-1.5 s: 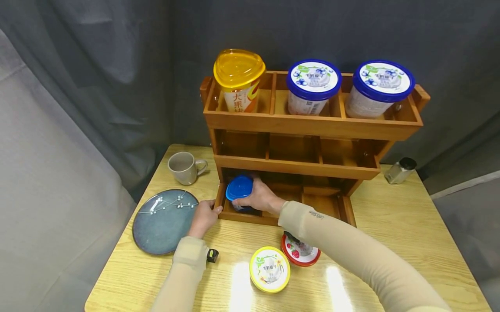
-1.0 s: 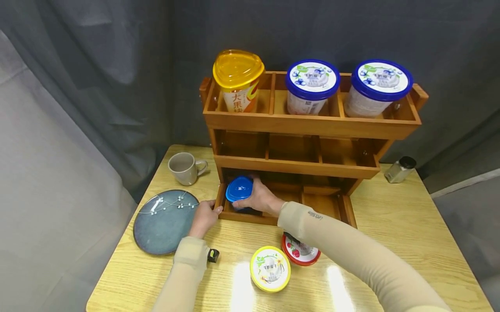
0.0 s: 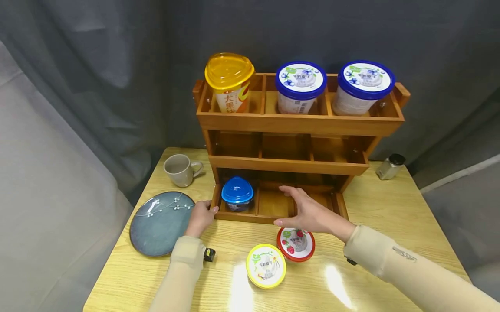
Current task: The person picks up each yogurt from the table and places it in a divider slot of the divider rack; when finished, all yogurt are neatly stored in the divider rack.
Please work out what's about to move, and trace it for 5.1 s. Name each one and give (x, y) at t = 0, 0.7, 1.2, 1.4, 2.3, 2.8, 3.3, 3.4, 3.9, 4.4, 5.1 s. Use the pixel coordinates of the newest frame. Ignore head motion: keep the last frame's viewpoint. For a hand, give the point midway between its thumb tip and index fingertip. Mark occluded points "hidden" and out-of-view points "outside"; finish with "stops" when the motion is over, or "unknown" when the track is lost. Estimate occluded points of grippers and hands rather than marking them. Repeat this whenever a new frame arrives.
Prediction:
strawberry yogurt cup with red-rimmed lid: (296, 243) (296, 243) (296, 241) (296, 241) (315, 242) (318, 229) (298, 204) (295, 200) (282, 195) (276, 198) (278, 197)
right hand: (283, 203) (308, 241) (304, 239) (303, 239) (321, 240) (325, 228) (306, 202) (303, 198) (290, 193) (284, 196) (286, 195)

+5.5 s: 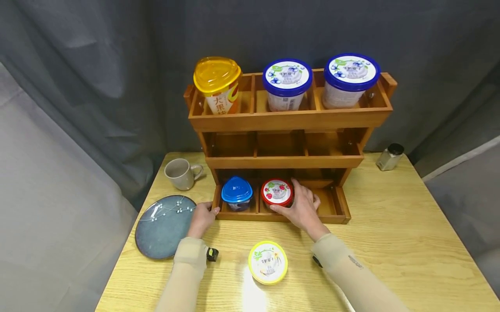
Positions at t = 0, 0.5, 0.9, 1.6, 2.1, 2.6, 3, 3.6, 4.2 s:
yogurt cup with yellow-rimmed white lid: (268, 263) (268, 263) (268, 263) (268, 263) (266, 265) (279, 268) (307, 257) (339, 208) (324, 191)
right hand: (288, 192) (297, 221) (290, 258) (282, 255) (276, 261) (287, 265) (316, 254) (349, 208) (334, 188)

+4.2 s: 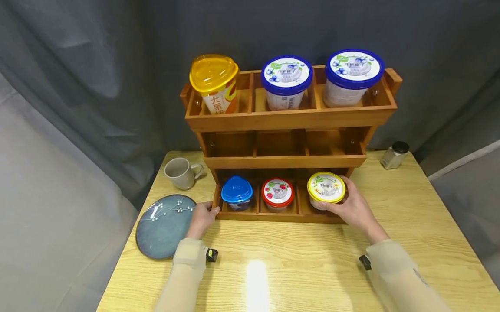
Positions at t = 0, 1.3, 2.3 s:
right hand: (336, 188) (333, 195) (391, 216)

